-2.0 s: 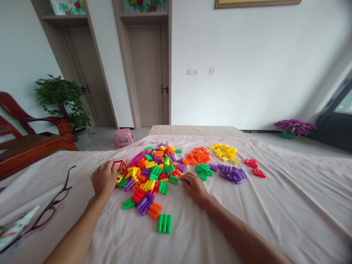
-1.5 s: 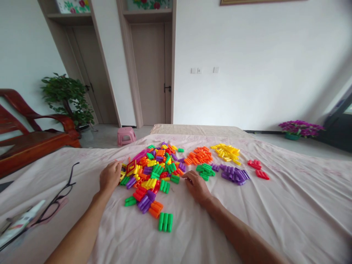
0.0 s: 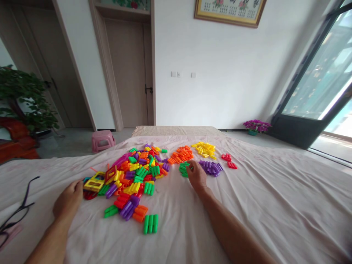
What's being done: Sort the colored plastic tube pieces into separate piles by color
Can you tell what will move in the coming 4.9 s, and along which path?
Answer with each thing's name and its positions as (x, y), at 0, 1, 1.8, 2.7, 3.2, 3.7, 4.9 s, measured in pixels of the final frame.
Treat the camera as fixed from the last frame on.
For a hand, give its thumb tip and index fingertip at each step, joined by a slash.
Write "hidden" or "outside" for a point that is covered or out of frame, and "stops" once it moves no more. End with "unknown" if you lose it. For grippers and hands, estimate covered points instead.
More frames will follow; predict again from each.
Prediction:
orange tube piece: (163, 172) (176, 162) hidden hidden hidden hidden hidden
small purple tube piece: (164, 161) (164, 161) (164, 161) (164, 161) (164, 159) (187, 151) hidden
right hand: (188, 167)/(187, 164) (177, 164)/(178, 164) (165, 170)/(163, 166) (198, 153)/(195, 151) (166, 162)/(164, 160) (187, 152)/(186, 150) (165, 170)/(161, 168)

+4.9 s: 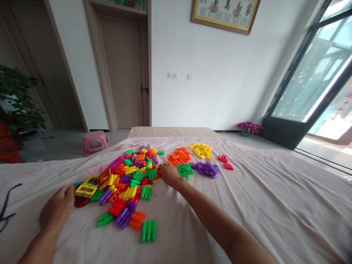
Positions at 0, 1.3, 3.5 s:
red tube piece: (158, 175) (158, 175) (225, 158)
right hand: (162, 173)/(159, 170) (154, 178)/(152, 169) (216, 160)/(213, 153)

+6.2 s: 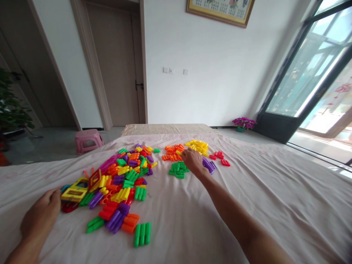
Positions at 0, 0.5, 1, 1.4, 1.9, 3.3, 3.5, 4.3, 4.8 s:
small yellow tube piece: (155, 164) (155, 164) (155, 164) (154, 164) (175, 150) hidden hidden hidden hidden
purple tube piece: (150, 172) (150, 172) (150, 172) (150, 172) (150, 172) (176, 161) (193, 158) hidden hidden
green triple tube piece: (141, 194) (141, 194) (141, 194) (141, 194) (141, 194) (141, 194) (141, 194) (140, 191) (172, 168)
right hand: (182, 154)/(184, 156) (177, 157)/(176, 159) (165, 164)/(160, 164) (159, 163)/(156, 161) (175, 154)/(175, 153) (177, 165)/(176, 159) (192, 160)/(192, 153) (140, 199)/(143, 188) (169, 169)/(170, 170)

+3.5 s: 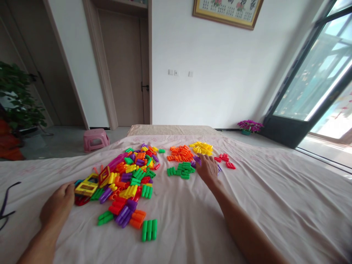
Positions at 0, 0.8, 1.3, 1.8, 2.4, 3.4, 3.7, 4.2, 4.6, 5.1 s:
green triple tube piece: (147, 191) (147, 189) (177, 169) (178, 169) hidden hidden hidden hidden hidden hidden
orange triple tube piece: (137, 219) (137, 219) (137, 219) (137, 219) (137, 219) (137, 218) (139, 217) (176, 161) (175, 159) hidden
right hand: (197, 162)/(197, 155) (147, 198)/(149, 187) (174, 170)/(175, 170) (154, 199)/(157, 194) (148, 238)/(144, 216) (130, 230)/(140, 211) (135, 226)/(139, 210) (176, 166)/(176, 158) (174, 168)/(170, 163) (146, 188)/(147, 186)

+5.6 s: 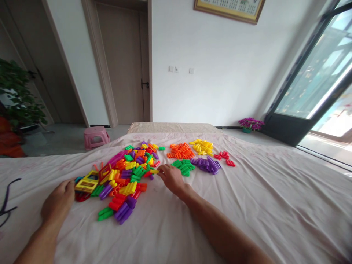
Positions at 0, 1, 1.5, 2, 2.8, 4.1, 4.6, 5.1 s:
yellow tube piece: (130, 188) (130, 188) (135, 182) (199, 145) hidden hidden hidden hidden
red tube piece: hidden hidden hidden (148, 176) (147, 177) (226, 155) (234, 159) (234, 159)
right hand: (159, 172)/(159, 172) (145, 184)/(142, 181) (139, 185)/(139, 182) (198, 147)/(199, 144) (148, 180)/(150, 177) (224, 156)/(227, 153) (176, 169)/(172, 168) (152, 179)/(156, 177)

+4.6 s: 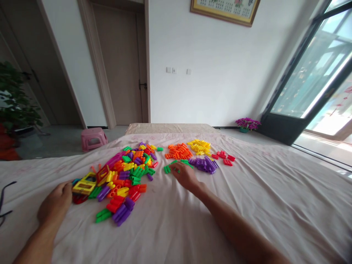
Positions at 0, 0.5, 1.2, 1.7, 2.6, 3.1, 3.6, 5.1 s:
small purple tube piece: (150, 177) (150, 176) (197, 155) hidden hidden hidden hidden hidden
green tube piece: (151, 171) (151, 171) (151, 171) (151, 171) (152, 172) (175, 162) hidden hidden
green tube piece: hidden hidden hidden (145, 171) (145, 171) (145, 171) (145, 171) (168, 169)
right hand: (174, 169)/(171, 168) (150, 179)/(154, 178) (199, 155)/(201, 157) (163, 172)/(161, 170) (153, 177)/(153, 173) (175, 164)/(175, 156) (153, 179)/(149, 169) (167, 170)/(163, 167)

